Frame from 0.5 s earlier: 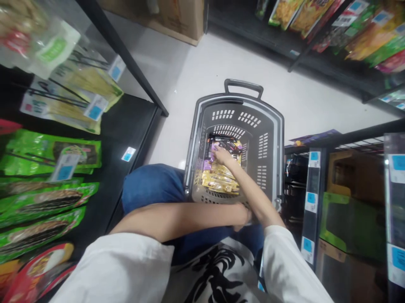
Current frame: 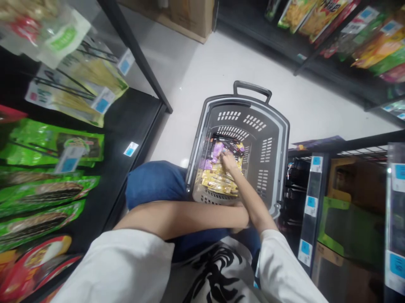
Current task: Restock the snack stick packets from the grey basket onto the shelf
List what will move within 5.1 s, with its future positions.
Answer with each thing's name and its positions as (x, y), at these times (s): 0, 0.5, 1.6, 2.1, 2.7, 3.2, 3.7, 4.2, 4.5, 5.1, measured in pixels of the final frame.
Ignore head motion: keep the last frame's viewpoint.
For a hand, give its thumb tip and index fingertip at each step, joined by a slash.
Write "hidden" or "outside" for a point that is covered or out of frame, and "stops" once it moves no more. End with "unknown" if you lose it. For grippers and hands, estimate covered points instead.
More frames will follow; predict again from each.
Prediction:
right hand: (218, 161)/(220, 157) (252, 141)/(254, 138) (268, 139)/(260, 140) (269, 140)/(262, 141) (271, 139)/(264, 141) (271, 140)/(264, 142) (271, 140)/(263, 143) (271, 140)/(264, 143) (271, 139)/(264, 143) (278, 137)/(264, 143)

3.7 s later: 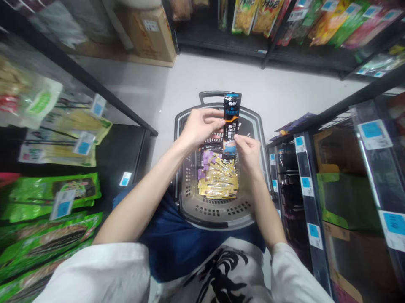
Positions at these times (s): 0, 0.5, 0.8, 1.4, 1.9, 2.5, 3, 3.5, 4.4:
black stick packet with blue and orange print: (231, 125) (231, 126) (231, 125) (232, 126) (237, 129) (234, 133) (246, 134) (244, 137) (234, 130)
left hand: (226, 123)/(227, 116) (226, 123)/(227, 116) (227, 125)/(227, 116) (228, 128)/(227, 117) (231, 131)/(235, 126) (233, 133)/(236, 127) (232, 128)/(237, 127) (230, 141)/(233, 125) (235, 127)/(231, 116)
right hand: (234, 135)/(230, 140) (234, 135)/(230, 140) (233, 135)/(230, 140) (238, 131)/(231, 140) (233, 137)/(237, 134) (230, 139)/(232, 135) (239, 132)/(241, 125) (247, 129)/(244, 123) (232, 139)/(235, 128)

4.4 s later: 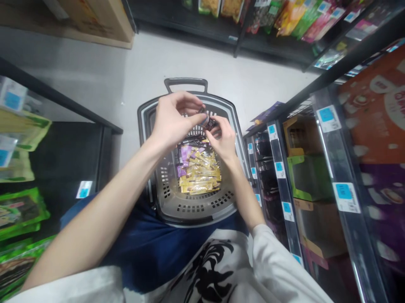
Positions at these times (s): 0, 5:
left hand: (206, 117)/(201, 105) (212, 190)/(217, 191)
right hand: (207, 130)/(208, 118) (199, 167)/(200, 163)

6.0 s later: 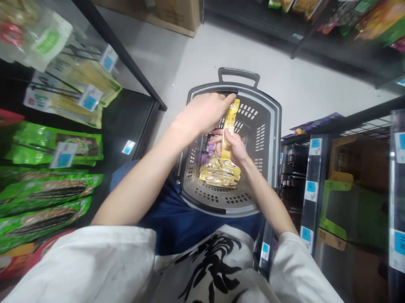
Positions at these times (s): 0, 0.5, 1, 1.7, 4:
yellow stick packet: (229, 129) (232, 127) (235, 125) (230, 122) (348, 174)
grey shopping basket: (228, 151) (228, 151) (228, 151) (228, 151) (232, 140)
left hand: (220, 109)/(233, 99) (231, 109)/(231, 102) unknown
right hand: (224, 125)/(211, 134) (241, 120)/(212, 129) (229, 127)/(228, 129) (228, 131)/(234, 131) (350, 176)/(353, 181)

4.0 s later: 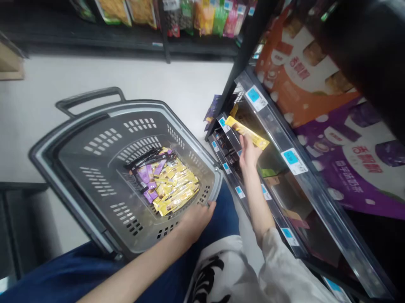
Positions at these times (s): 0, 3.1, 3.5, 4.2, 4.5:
purple stick packet: hidden (153, 169) (138, 131) (122, 123) (126, 126)
grey shopping basket: (139, 173) (150, 188) stops
right hand: (248, 133)/(252, 135) (150, 147)/(147, 146) (151, 144)/(146, 145) (138, 148)/(144, 154) (139, 144)/(144, 152)

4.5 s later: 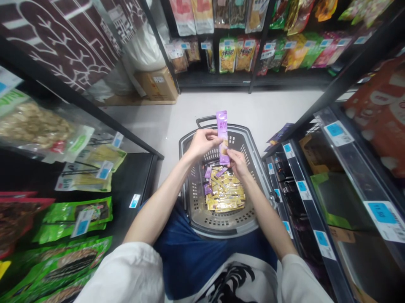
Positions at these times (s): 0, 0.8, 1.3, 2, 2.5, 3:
purple stick packet: (223, 138) (228, 140) (228, 142) (228, 142) (227, 148) (236, 150)
left hand: (225, 141)/(223, 137) (228, 141)/(226, 136) (229, 142)/(227, 136) (230, 137)/(232, 140) (233, 145)/(231, 144) (225, 170)/(222, 173)
right hand: (226, 150)/(224, 155) (225, 153)/(231, 157) (227, 151)/(224, 152) (228, 150)/(232, 154) (229, 149)/(229, 153) (233, 143)/(235, 149)

